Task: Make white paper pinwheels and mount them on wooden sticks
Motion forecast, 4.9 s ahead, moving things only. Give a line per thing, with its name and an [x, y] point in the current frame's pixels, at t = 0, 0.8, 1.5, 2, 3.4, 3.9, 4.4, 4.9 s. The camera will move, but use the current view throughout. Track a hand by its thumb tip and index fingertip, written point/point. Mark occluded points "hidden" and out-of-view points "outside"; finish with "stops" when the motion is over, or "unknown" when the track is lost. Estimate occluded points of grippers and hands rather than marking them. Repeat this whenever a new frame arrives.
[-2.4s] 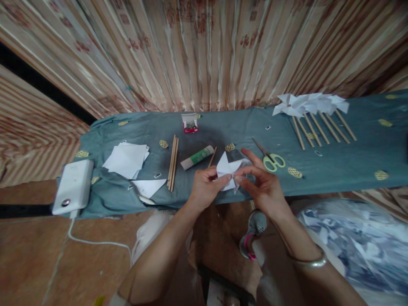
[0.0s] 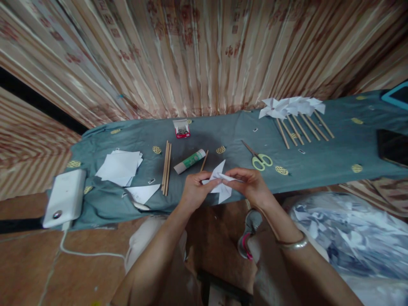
white paper pinwheel: [221, 180] [222, 181] [220, 178] [230, 172] [212, 195] [211, 194] [211, 194] [212, 188]
wooden stick: [203, 165] [203, 165] [203, 165] [198, 177] [214, 214] [215, 215] [215, 213] [216, 220]
left hand: [224, 180]/[222, 179] [224, 179]/[221, 181] [222, 180]/[219, 175] [203, 166]/[207, 167] [215, 209]/[218, 211] [214, 211]/[220, 217] [214, 210]/[218, 214] [217, 209]/[219, 208]
right hand: [221, 182]/[223, 180] [221, 181]/[223, 179] [219, 183]/[221, 181] [231, 174]/[230, 171] [219, 192]/[215, 194] [218, 190]/[213, 191] [219, 191]/[214, 190] [214, 186]/[215, 189]

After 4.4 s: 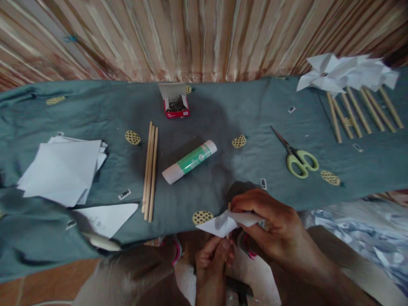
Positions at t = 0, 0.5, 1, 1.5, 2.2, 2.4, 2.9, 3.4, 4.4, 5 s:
white paper pinwheel: [227, 223] [227, 209] [226, 205] [226, 203] [227, 211] [232, 214] [235, 159] [228, 133] [278, 158] [274, 142]
wooden stick: [228, 241] [234, 268] outside outside outside outside outside [226, 238] [241, 225] [244, 219]
left hand: [227, 240]/[230, 237] [237, 249]/[233, 234] [245, 278]/[234, 245] [242, 269]/[233, 247] [244, 271]/[235, 250] [247, 286]/[236, 257] [261, 269]/[236, 213] [239, 208]/[227, 184] [247, 210]/[247, 205] [255, 207]/[244, 194]
right hand: [239, 216]/[231, 216] [231, 207]/[231, 211] [226, 205]/[232, 200] [219, 197]/[222, 186] [227, 212]/[232, 201] [230, 220]/[231, 201] [300, 205]/[242, 189] [223, 239]/[219, 223] [326, 150]/[304, 142] [307, 173]/[286, 166]

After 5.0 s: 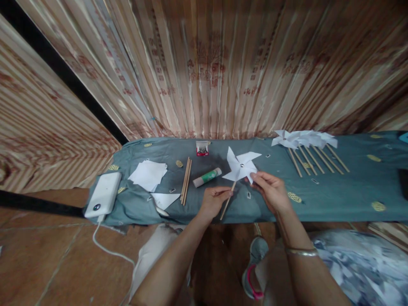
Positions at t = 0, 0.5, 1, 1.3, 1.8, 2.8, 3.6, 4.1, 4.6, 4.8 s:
right hand: [251, 176]/[251, 177] [241, 181]/[241, 184] [267, 173]/[264, 173] [258, 175]/[260, 174] [247, 180]/[249, 182] [265, 172]/[263, 175] [252, 178]/[254, 179] [244, 181]/[247, 185] [241, 182]/[242, 187] [257, 174]/[256, 181]

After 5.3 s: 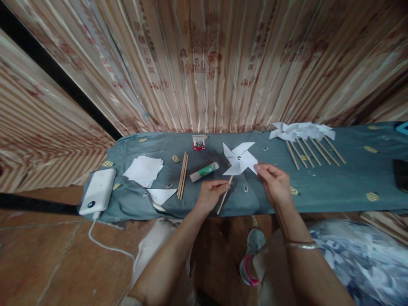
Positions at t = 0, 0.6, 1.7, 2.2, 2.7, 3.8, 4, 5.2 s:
right hand: [254, 167]/[256, 169] [240, 173]/[243, 178] [256, 166]/[256, 167] [243, 172]/[245, 175] [231, 176]/[236, 181] [258, 164]/[258, 165] [255, 165]/[257, 167] [231, 175]/[235, 180]

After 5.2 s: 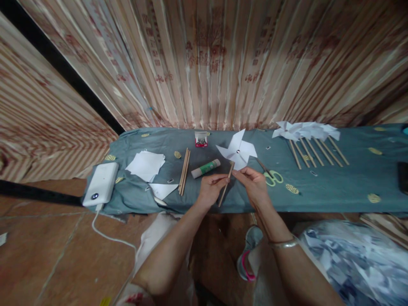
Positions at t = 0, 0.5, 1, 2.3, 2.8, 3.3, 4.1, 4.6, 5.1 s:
white paper pinwheel: [238, 151] [237, 151] [229, 143] [279, 131] stops
wooden stick: [228, 182] [227, 183] [227, 177] [287, 154] stops
white paper sheet: [147, 165] [147, 165] [147, 165] [147, 165] [147, 165] [147, 165] [147, 165] [146, 163] [140, 161]
left hand: [232, 179]/[231, 177] [233, 178]/[231, 177] [231, 172]/[229, 169] [236, 178]/[237, 177] [242, 228]/[244, 231] [169, 223]/[193, 230] [153, 175]/[158, 173] [151, 174]/[155, 173] [135, 166]/[142, 169]
right hand: [232, 172]/[236, 177] [228, 173]/[232, 180] [226, 182]/[226, 185] [286, 151]/[294, 155] [220, 179]/[219, 176] stops

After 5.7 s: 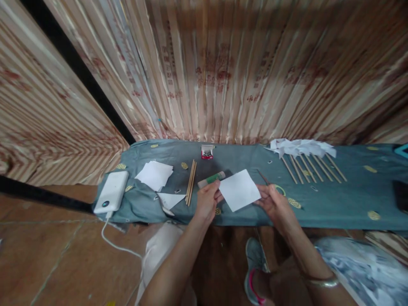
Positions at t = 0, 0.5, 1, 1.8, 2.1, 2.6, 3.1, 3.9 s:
left hand: [223, 180]/[222, 185] [233, 190]/[226, 181] [235, 198]/[236, 189] [238, 200]/[240, 189] [246, 216]/[247, 202] [244, 215]/[244, 201] [246, 217]/[244, 200] [231, 220]/[232, 203]
right hand: [266, 185]/[253, 187] [255, 193]/[251, 185] [250, 202]/[249, 205] [247, 194]/[247, 197] [247, 193]/[247, 196] [247, 193]/[248, 196] [248, 192]/[247, 195] [259, 201]/[257, 196]

